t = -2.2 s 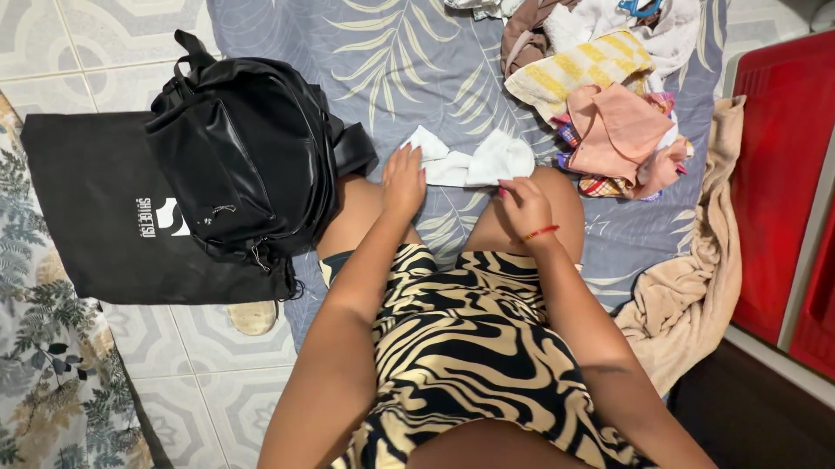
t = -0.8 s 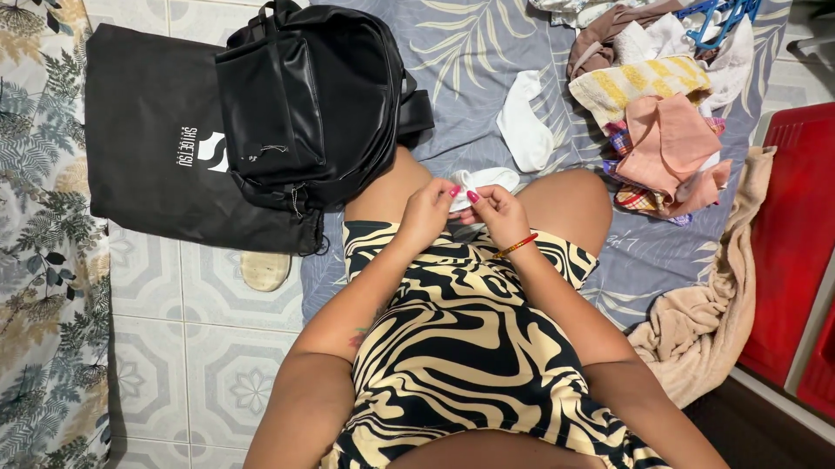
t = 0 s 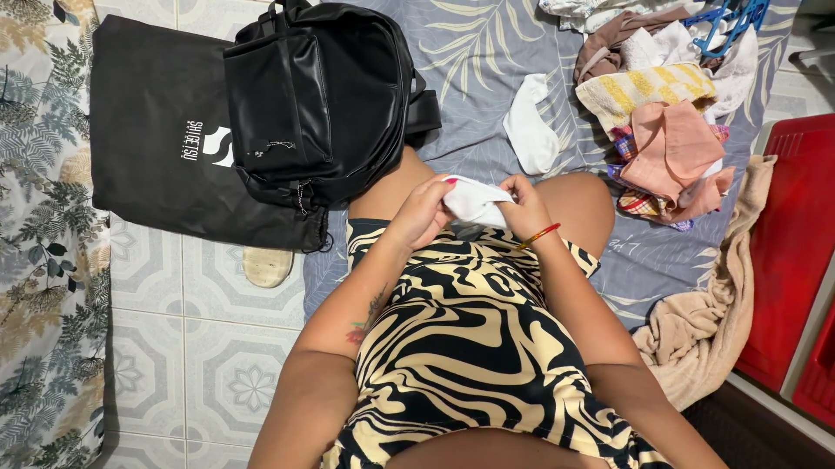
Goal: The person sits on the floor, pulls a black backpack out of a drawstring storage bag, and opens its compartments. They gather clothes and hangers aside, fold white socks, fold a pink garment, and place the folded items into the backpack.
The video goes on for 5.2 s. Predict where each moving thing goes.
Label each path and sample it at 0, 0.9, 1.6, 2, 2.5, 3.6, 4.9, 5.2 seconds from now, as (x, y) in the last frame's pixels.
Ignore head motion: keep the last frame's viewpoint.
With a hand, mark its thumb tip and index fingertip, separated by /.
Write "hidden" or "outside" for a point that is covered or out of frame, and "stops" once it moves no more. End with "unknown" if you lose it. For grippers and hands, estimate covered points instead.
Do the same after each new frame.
white ankle sock: (476, 202) (495, 204) (499, 200) (493, 203) (516, 223) (490, 207) (509, 219) (521, 217)
left hand: (449, 186)/(463, 181) (491, 207)/(488, 191) (495, 186)/(507, 183) (483, 203)/(494, 201) (517, 192)/(526, 192) (421, 165)/(414, 143) (498, 206)/(503, 182) (526, 230)/(527, 200)
right hand: (493, 194)/(498, 188) (508, 196)/(511, 189) (518, 190)/(517, 181) (514, 198)/(518, 186) (533, 242)/(507, 197) (564, 221)/(564, 200) (550, 214)/(555, 185) (533, 209)/(539, 178)

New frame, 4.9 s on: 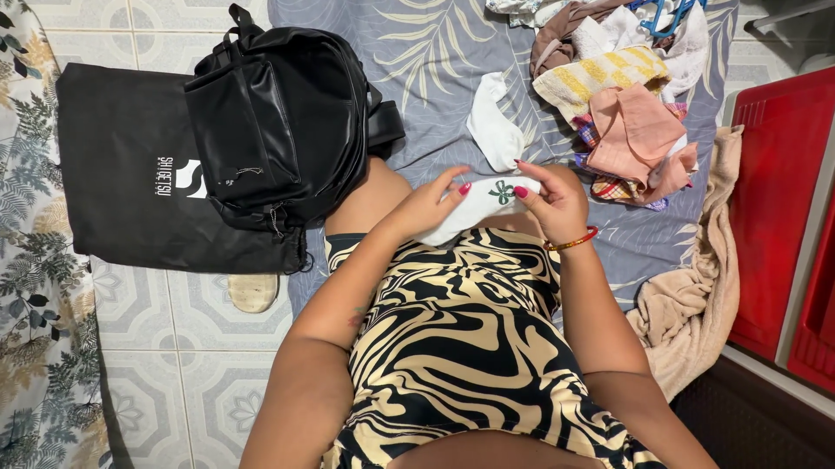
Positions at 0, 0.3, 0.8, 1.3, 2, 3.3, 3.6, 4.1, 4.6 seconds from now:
white ankle sock: (478, 206) (487, 201) (489, 166) (486, 200) (469, 172) (456, 154) (463, 150) (423, 111) (480, 166)
white ankle sock: (493, 124) (493, 124) (493, 124) (493, 124) (503, 134) (467, 159) (478, 160) (454, 147) (488, 164)
left hand: (464, 194)/(468, 171) (492, 213)/(489, 184) (468, 165)/(469, 159) (465, 205)/(473, 193) (448, 152)/(446, 144) (429, 137)/(408, 120) (427, 115)/(425, 110) (421, 105)/(418, 87) (483, 191)/(477, 159)
right hand: (516, 195)/(517, 166) (497, 192)/(499, 161) (502, 193)/(503, 155) (497, 211)/(483, 181) (523, 147)/(528, 148) (486, 187)/(504, 183) (512, 179)/(515, 173) (497, 183)/(501, 163) (443, 190)/(438, 173)

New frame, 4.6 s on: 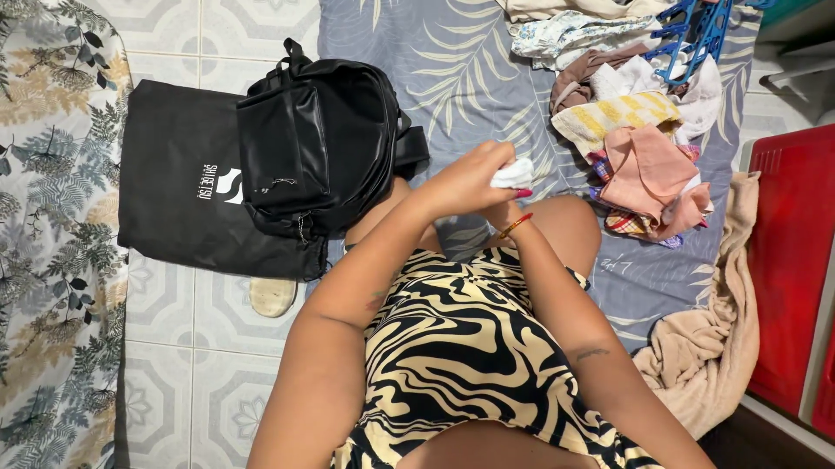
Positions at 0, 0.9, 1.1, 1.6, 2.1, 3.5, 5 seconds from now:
white ankle sock: (511, 173) (517, 206) (506, 198) (481, 194) (465, 222) (474, 188) (496, 194)
white ankle sock: (517, 177) (519, 225) (508, 213) (482, 211) (470, 233) (489, 219) (500, 217)
left hand: (512, 196)/(509, 166) (501, 262)/(510, 214) (478, 231)/(493, 197) (468, 203)/(466, 177) (442, 192)/(471, 203) (481, 205)/(473, 150) (489, 236)/(504, 182)
right hand: (468, 202)/(465, 186) (521, 210)/(508, 201) (513, 222)/(497, 200) (480, 244)/(476, 208) (487, 243)/(473, 225) (516, 236)/(532, 225) (509, 216)/(516, 202)

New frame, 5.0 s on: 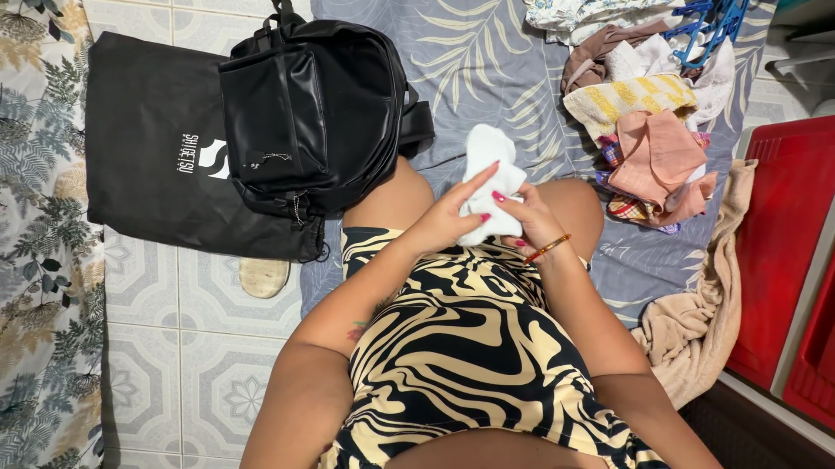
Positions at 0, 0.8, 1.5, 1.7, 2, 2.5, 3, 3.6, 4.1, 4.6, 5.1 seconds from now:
white ankle sock: (489, 176) (495, 189) (482, 211) (495, 215) (503, 205) (498, 198) (488, 197) (483, 212) (497, 199) (454, 187) (451, 155)
white ankle sock: (493, 199) (500, 203) (484, 216) (497, 219) (505, 208) (499, 201) (488, 200) (484, 214) (497, 201) (454, 188) (452, 157)
black backpack: (317, 117) (317, 117) (317, 117) (317, 117) (317, 117) (317, 117) (317, 117) (317, 117) (317, 117) (317, 117) (299, 121)
left hand: (482, 220)/(499, 163) (469, 205)/(490, 175) (472, 189)/(481, 162) (487, 210)/(497, 195) (494, 213)/(502, 204) (490, 210)/(495, 202) (452, 190)/(461, 186) (455, 170)/(457, 165) (457, 179)/(459, 170) (448, 190)/(437, 168) (377, 139)/(359, 134)
right hand: (502, 198)/(508, 184) (517, 201)/(507, 193) (510, 231)/(524, 185) (506, 213)/(510, 195) (524, 196)/(514, 187) (495, 226)/(498, 196) (508, 196)/(511, 184) (493, 204)/(474, 194) (501, 184)/(492, 175) (460, 188)/(454, 180) (459, 161)/(456, 150)

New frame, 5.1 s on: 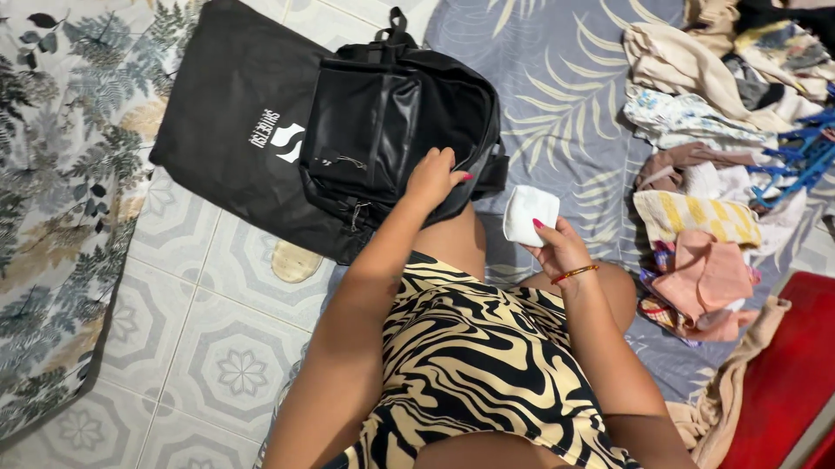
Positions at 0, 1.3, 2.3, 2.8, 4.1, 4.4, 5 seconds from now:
black backpack: (402, 137) (421, 164) (413, 162) stops
pink garment: (705, 280) (705, 280) (748, 303) (723, 306) (721, 318) (679, 283) (655, 272)
left hand: (465, 176)/(449, 165) (421, 175)/(411, 174) (575, 220)/(586, 187) (634, 283)/(649, 269) (649, 322)/(656, 320) (566, 214)/(561, 209) (615, 201)/(624, 202)
right hand: (538, 223)/(536, 211) (526, 212)/(520, 195) (709, 327)/(733, 314) (731, 323)/(734, 320) (634, 308)/(642, 307) (722, 299)/(710, 291) (640, 263)/(637, 250)

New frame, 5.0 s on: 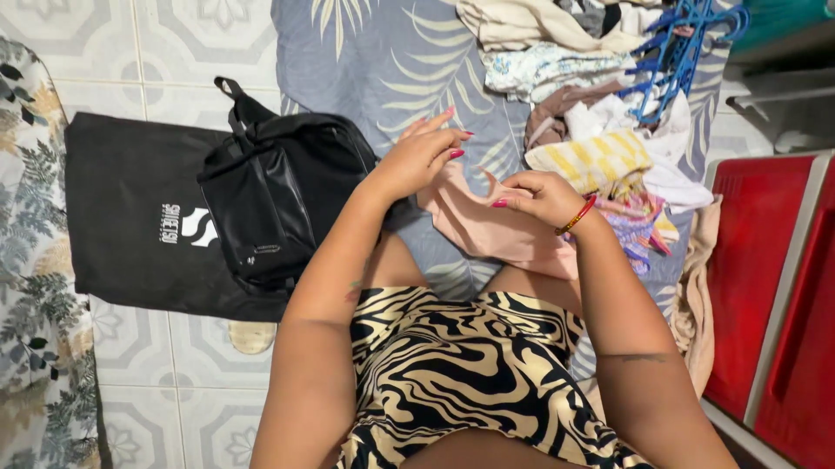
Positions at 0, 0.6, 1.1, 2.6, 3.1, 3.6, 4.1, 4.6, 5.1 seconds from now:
pink garment: (483, 215) (500, 116) (467, 130) (485, 185) (503, 235) (496, 253) (503, 230) (526, 219) (521, 212)
yellow and white striped towel: (590, 159) (590, 159) (590, 159) (590, 159) (590, 159) (590, 159) (590, 159) (662, 197) (640, 195)
purple plaid cloth: (634, 228) (634, 228) (634, 228) (634, 228) (634, 228) (634, 228) (634, 228) (692, 258) (658, 262)
left hand: (450, 159)/(459, 155) (374, 103)/(387, 84) (355, 197)/(359, 193) (406, 180)/(404, 177) (381, 252)/(383, 244) (399, 239)/(394, 234) (434, 195)/(431, 194) (423, 199)/(419, 194) (446, 182)/(439, 180)
right hand: (503, 202)/(499, 191) (574, 138)/(565, 122) (538, 223)/(529, 213) (608, 206)/(607, 195) (587, 274)/(580, 270) (577, 268)/(579, 265) (547, 218)/(549, 214) (617, 222)/(622, 213) (582, 247)/(583, 246)

